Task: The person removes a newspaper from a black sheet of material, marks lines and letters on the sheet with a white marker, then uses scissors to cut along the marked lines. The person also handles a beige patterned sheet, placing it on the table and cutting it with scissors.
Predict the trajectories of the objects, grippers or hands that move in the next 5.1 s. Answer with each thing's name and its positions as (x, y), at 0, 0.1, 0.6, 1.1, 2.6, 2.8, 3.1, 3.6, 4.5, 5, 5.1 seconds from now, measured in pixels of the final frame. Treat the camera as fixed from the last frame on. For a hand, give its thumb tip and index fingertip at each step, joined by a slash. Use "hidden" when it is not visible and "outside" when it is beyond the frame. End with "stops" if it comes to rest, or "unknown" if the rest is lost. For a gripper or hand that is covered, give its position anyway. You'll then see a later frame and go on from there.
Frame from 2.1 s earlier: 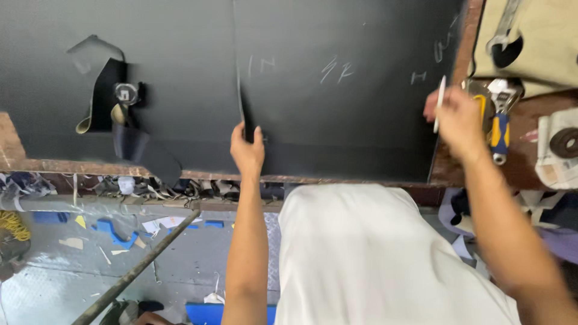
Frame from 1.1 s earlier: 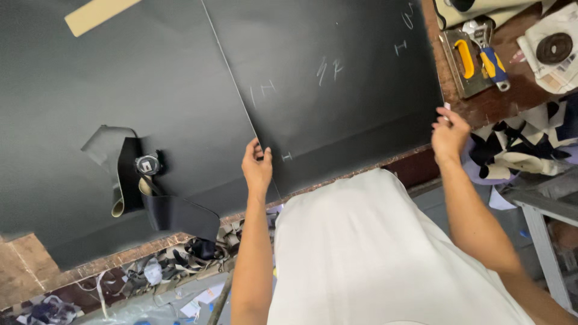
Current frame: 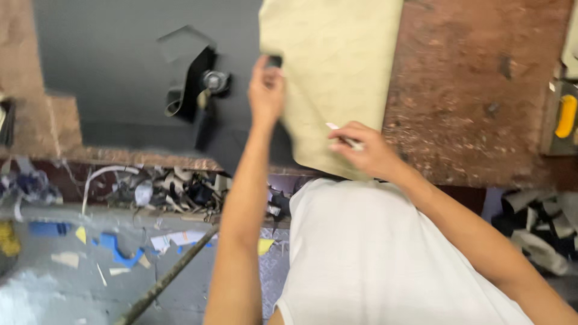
black leather panel with beige patterned back: (330, 72) (315, 75) (308, 68) (308, 68) (308, 68) (308, 68) (308, 68) (308, 68) (255, 66) (263, 74) (270, 75)
white marking pencil: (344, 136) (356, 141) (403, 162) (489, 138) hidden hidden hidden hidden (351, 121) (341, 135) (342, 134)
black tape measure: (215, 81) (216, 80) (219, 74) (546, 73) (425, 125) stops
large curled black leather scrap: (194, 88) (194, 88) (197, 107) (523, 84) hidden (492, 102) (278, 67) (383, 27) hidden hidden hidden
black leather scrap strip: (183, 50) (183, 50) (183, 50) (183, 50) (183, 50) (193, 88) (219, 111) (393, 68) hidden hidden hidden
left hand: (281, 76)/(267, 55) (245, 76)/(221, 58) (234, 81)/(207, 65) (564, 105)/(562, 51) (181, 128)/(167, 139) (200, 122)/(188, 134) (251, 130)/(248, 123) (235, 110)/(229, 96) (171, 85)/(157, 62) (179, 92)/(186, 85) (181, 93)/(189, 86)
right hand: (336, 150)/(333, 141) (346, 147)/(344, 140) (394, 165)/(391, 160) (466, 140)/(482, 119) unknown

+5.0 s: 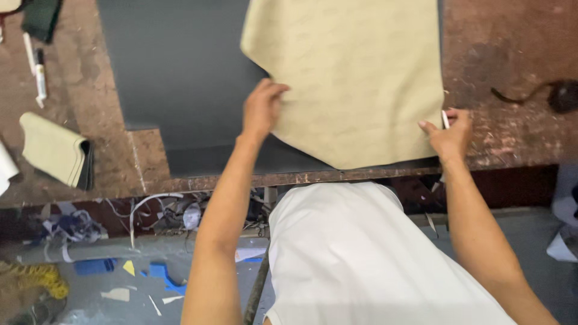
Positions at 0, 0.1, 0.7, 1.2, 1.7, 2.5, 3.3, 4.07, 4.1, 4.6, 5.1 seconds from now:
black leather panel with beige patterned back: (352, 68) (360, 67) (357, 75) (340, 70) (336, 84) (338, 96) (332, 79) (340, 80) (342, 81) (335, 81) (337, 102)
white marking pencil: (445, 120) (445, 119) (451, 134) (442, 145) (446, 131) stops
left hand: (275, 99)/(284, 89) (279, 99)/(288, 90) (268, 131)/(280, 105) (258, 127)/(253, 108) (254, 136)/(244, 124) (251, 146)/(243, 147) (249, 145)/(244, 148) (258, 98)/(266, 80) (258, 97)/(268, 81) (249, 103)/(243, 85) (245, 106)/(239, 104)
right hand: (421, 122)/(449, 113) (421, 123)/(446, 115) (439, 133)/(446, 133) (430, 145)/(437, 143) (434, 133)/(442, 132) stops

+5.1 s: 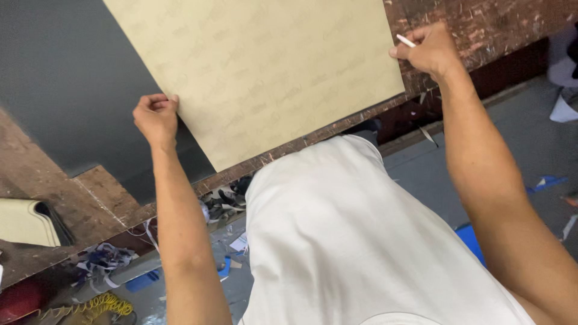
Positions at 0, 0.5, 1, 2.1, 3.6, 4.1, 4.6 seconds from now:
black leather panel with beige patterned back: (271, 54) (280, 76) (291, 85) (250, 13) (303, 80) stops
white marking pencil: (406, 42) (409, 40) (412, 37) (393, 48) hidden hidden hidden
left hand: (173, 99)/(166, 99) (175, 98)/(166, 99) (176, 97)/(168, 99) (168, 101)/(160, 103) (260, 153)/(240, 149) (273, 161)/(250, 166) (283, 131)/(242, 140)
right hand: (393, 53)/(402, 47) (396, 53)/(408, 41) (399, 49)/(410, 41) (383, 53)/(388, 52) unknown

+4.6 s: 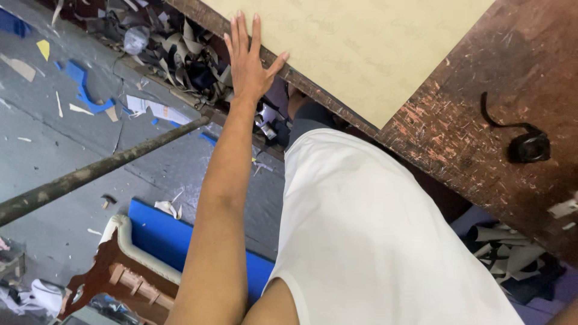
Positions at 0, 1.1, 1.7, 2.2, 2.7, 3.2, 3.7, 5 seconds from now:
white marking pencil: hidden (388, 45) (388, 42) (393, 36) (391, 34) outside outside outside
silver and yellow staple gun: hidden (366, 32) (362, 36) (363, 38) (363, 36) outside outside outside
adjustable wrench with blue and yellow handle: hidden (393, 21) (390, 26) (388, 20) (388, 14) outside outside outside
left hand: (287, 55)/(254, 15) (291, 56)/(252, 19) (335, 77)/(300, 32) (342, 82)/(295, 36) (311, 54)/(290, 29) (302, 54)/(276, 0) (302, 43)/outside outside
right hand: (556, 199)/(574, 205) (366, 65)/(403, 36) (371, 49)/(400, 36) (373, 48)/(401, 32) (374, 49)/(404, 32) outside outside outside

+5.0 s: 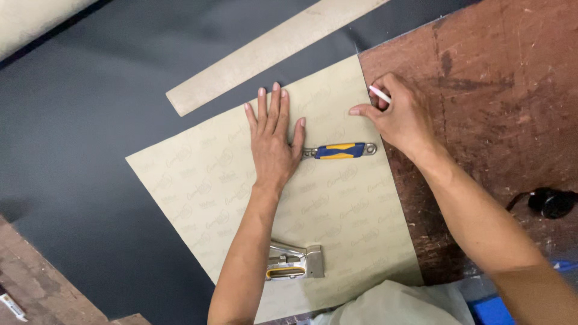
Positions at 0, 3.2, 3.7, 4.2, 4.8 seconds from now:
left hand: (301, 119)/(284, 90) (348, 274)/(335, 271) (387, 243)/(391, 246) (396, 252)/(401, 248) (408, 261)/(410, 255)

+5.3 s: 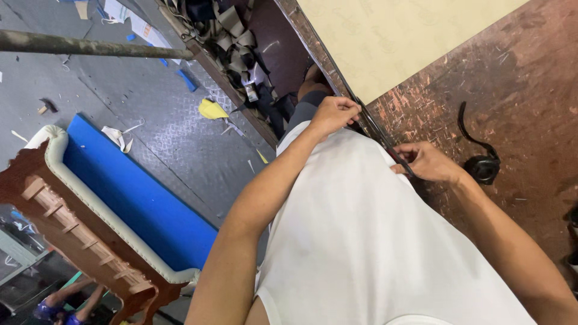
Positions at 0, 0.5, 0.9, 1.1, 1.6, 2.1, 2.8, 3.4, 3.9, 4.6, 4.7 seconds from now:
dark metal scissors: (387, 141) (383, 145) (375, 135) (373, 131) (367, 120) (356, 105) stops
left hand: (360, 107)/(361, 110) (359, 109)/(358, 113) (356, 111)/(357, 114) (356, 112)/(356, 115) (355, 115)/(356, 116) (354, 113)/(355, 114) (335, 84)/(331, 85) (335, 61)/(332, 61) (336, 61)/(332, 54) (339, 59)/(333, 59) (339, 60)/(333, 59)
right hand: (393, 172)/(391, 157) (388, 172)/(390, 158) (378, 163)/(381, 150) (375, 160)/(378, 151) (364, 149)/(369, 143) (359, 139)/(364, 132) (358, 131)/(362, 129) stops

